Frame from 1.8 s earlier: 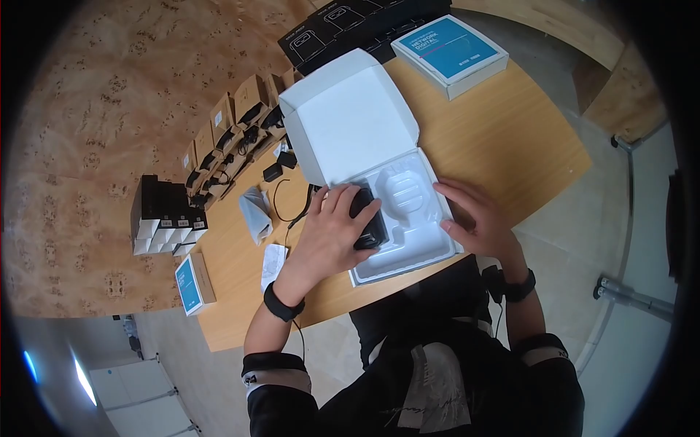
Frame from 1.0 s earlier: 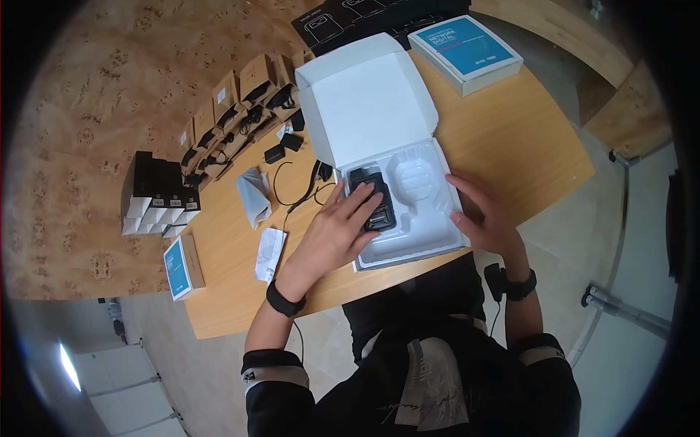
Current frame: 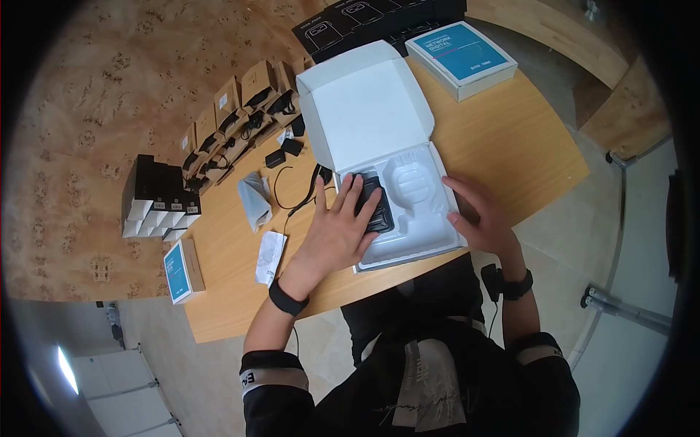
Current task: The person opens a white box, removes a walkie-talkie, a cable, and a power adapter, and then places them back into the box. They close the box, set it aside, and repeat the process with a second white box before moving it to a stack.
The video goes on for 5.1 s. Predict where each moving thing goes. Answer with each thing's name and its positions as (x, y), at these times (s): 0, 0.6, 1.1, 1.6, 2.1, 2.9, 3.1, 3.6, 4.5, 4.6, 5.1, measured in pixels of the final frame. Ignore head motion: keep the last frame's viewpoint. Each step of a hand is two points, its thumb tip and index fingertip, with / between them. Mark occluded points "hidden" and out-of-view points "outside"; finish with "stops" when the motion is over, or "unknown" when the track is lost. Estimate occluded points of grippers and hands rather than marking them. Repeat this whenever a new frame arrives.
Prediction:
thick black antenna: (308, 191) (308, 191) (311, 190) (244, 186) (428, 244) (394, 248) stops
thin black wire: (288, 206) (288, 206) (288, 206) (288, 206) (288, 206) (288, 206) (288, 206) (301, 210) (358, 216) (375, 232) (393, 235)
left hand: (372, 232)/(376, 192) (369, 236)/(364, 204) (312, 208)/(305, 182) (246, 186)/(243, 166) (391, 259)/(400, 245) (367, 289)/(368, 275) (319, 270)/(318, 262) (306, 217)/(302, 207) (341, 251)/(340, 239) (364, 242)/(365, 223) (352, 228)/(357, 216)
right hand: (453, 215)/(448, 180) (452, 216)/(448, 182) (451, 215)/(446, 182) (452, 214)/(447, 180) (452, 215)/(448, 180) (462, 230)/(456, 224) (449, 235)/(450, 230) (435, 242)/(432, 230) (409, 279)/(411, 215) (399, 301)/(417, 196) (415, 254)/(421, 251)

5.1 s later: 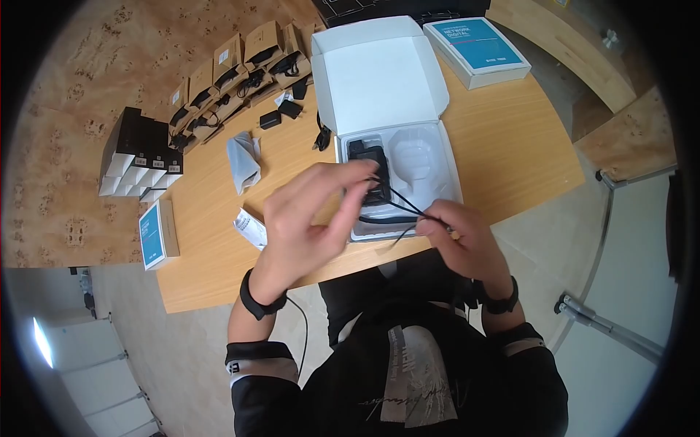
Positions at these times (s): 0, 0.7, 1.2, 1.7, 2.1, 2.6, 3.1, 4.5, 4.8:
thin black wire: (402, 203) (395, 216) (395, 210) (422, 179) stops
small white packet: (252, 228) (252, 228) (241, 226) (255, 229) (248, 215) (418, 211) (398, 219) stops
black power adapter: (290, 109) (290, 109) (290, 109) (290, 109) (290, 109) (290, 109) (290, 109) (272, 141) (240, 140)
black wrist strap: hidden hidden hidden hidden hidden hidden hidden (301, 126) (281, 121)
left hand: (365, 188)/(373, 175) (370, 228)/(374, 220) (287, 236)/(288, 224) (254, 247)/(261, 220) (253, 226)/(254, 212) (398, 228)/(403, 196) (359, 222)/(356, 219) (291, 152)/(284, 141) (265, 142)/(262, 136)
right hand: (420, 228)/(426, 226) (422, 218)/(420, 214) (424, 220)/(414, 205) (486, 188)/(482, 181) (471, 192)/(469, 185) (471, 194)/(469, 188) (469, 192)/(465, 187) (464, 195)/(460, 186) (463, 195)/(460, 185)

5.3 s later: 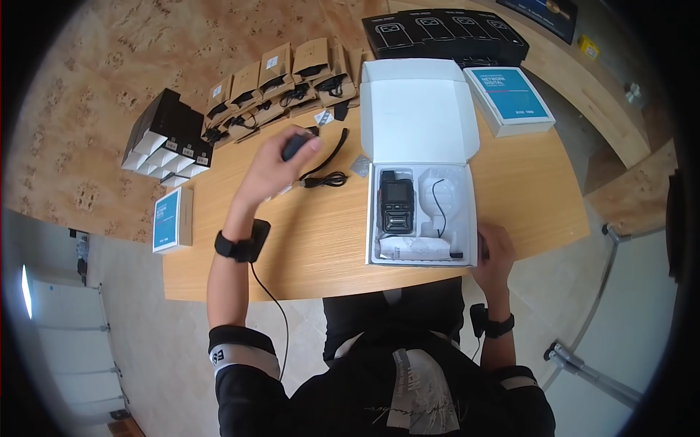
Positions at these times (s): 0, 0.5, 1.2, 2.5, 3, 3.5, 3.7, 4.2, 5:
black power adapter: (293, 146) (442, 191) stops
coiled black USB cable: (325, 180) (325, 180) (325, 169) (446, 217) (444, 214) (442, 226) (449, 226) (434, 244) (418, 248)
black wrist strap: (329, 158) (329, 158) (329, 158) (329, 158) (329, 158) (329, 158) (329, 158) (329, 158) (315, 162)
left hand: (317, 149)/(314, 143) (438, 198)/(432, 174) (324, 177)/(321, 166) (434, 205)/(451, 192) (423, 192)/(443, 181) (437, 207)/(447, 207) (440, 203)/(447, 202) (407, 248)/(408, 238) (318, 218)/(310, 208)
right hand: (480, 235)/(478, 226) (480, 237)/(480, 229) (480, 236)/(479, 228) (481, 235)/(480, 229) (480, 236)/(479, 229) (480, 236)/(479, 229) (479, 236)/(479, 229) (478, 234)/(477, 227) (498, 223)/(493, 217)

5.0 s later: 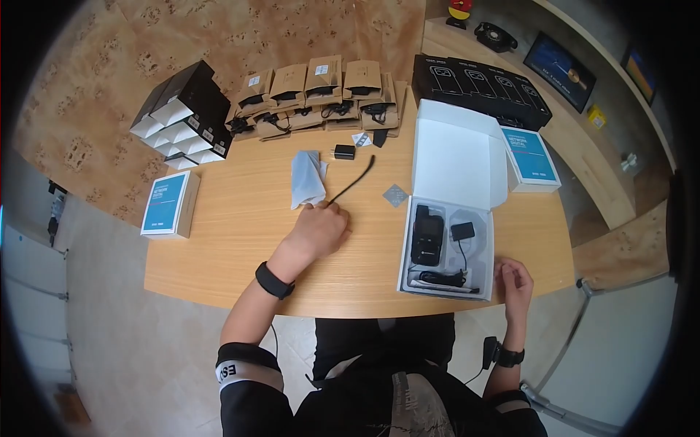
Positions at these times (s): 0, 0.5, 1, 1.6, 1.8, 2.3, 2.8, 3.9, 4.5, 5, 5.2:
white box with blue cover: (452, 213) (452, 213) (456, 225) (451, 236) (452, 235) (447, 251) (450, 259) (446, 254) stops
left hand: (344, 238)/(337, 226) (362, 258)/(361, 247) (396, 249)/(394, 194) (412, 212)/(418, 190) (411, 221)/(416, 204) (413, 243)/(427, 200) (398, 295)/(407, 242) (390, 288)/(375, 255) (406, 288)/(410, 270) (402, 292)/(404, 271) (403, 295)/(405, 272)
right hand: (507, 266)/(503, 261) (497, 192)/(494, 184) (497, 206)/(497, 195) (491, 236)/(489, 228) (491, 248)/(486, 230) (496, 247)/(491, 221) (500, 263)/(499, 240) (476, 302)/(494, 286) (478, 301)/(489, 285) (480, 302)/(486, 284) (489, 298)/(494, 279)

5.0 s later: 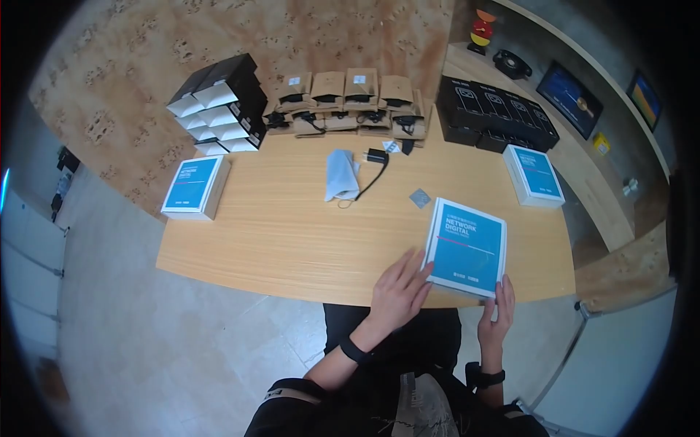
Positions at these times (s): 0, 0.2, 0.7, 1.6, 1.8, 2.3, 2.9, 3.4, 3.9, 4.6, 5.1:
white box with blue cover: (467, 248) (467, 249) (468, 252) (455, 256) (456, 258) (550, 182) (544, 178) (541, 171) (545, 168) stops
white box with blue cover: (195, 187) (195, 187) (195, 187) (195, 187) (195, 187) (195, 187) (195, 187) (195, 187) (195, 187) (195, 188) (213, 207)
left hand: (426, 282)/(430, 262) (426, 286)/(431, 262) (431, 297)/(435, 266) (419, 300)/(429, 275) (420, 302)/(427, 272) (420, 292)/(427, 279) (417, 286)/(422, 277) (420, 285)/(424, 278) (420, 290)/(423, 282) (202, 184)/(191, 174) (212, 217)/(196, 204)
right hand: (492, 298)/(498, 282) (500, 296)/(505, 279) (492, 296)/(503, 272) (498, 284)/(496, 265) (498, 285)/(496, 264) (590, 193)/(580, 187) (557, 185)/(564, 179) (546, 178)/(553, 171) (503, 167)/(508, 148) (398, 206)/(403, 178) (397, 214)/(403, 178)

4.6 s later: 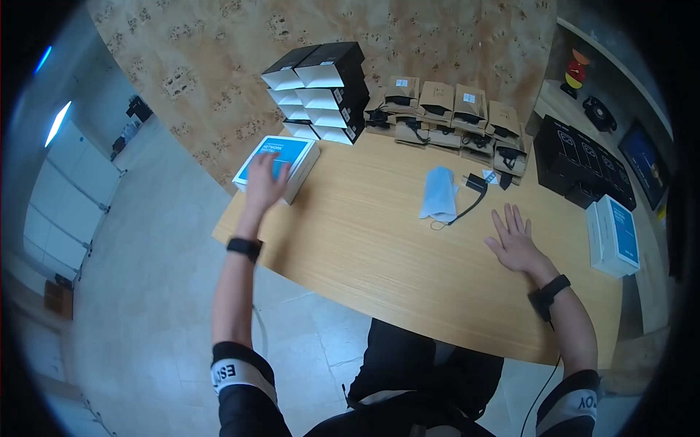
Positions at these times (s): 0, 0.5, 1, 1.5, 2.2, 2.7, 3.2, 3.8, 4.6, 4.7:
white box with blue cover: (277, 166) (291, 191) (408, 300) (520, 307) (529, 301) (532, 301) (535, 296) (531, 301) (534, 295) (535, 295)
left hand: (288, 165)/(277, 151) (291, 202)/(275, 183) (415, 334)/(398, 301) (479, 339)/(491, 306) (476, 329)/(483, 316) (477, 327)/(485, 312) (480, 330)/(483, 319) (475, 326)/(484, 311) (479, 323)/(481, 317) (476, 326)/(485, 310)
right hand: (487, 240)/(496, 212) (485, 249)/(496, 212) (457, 374)/(475, 323) (524, 358)/(560, 328) (494, 335)/(493, 316) (495, 335)/(495, 323) (488, 332)/(494, 324) (496, 333)/(496, 319) (503, 333)/(493, 322) (506, 333)/(494, 324)

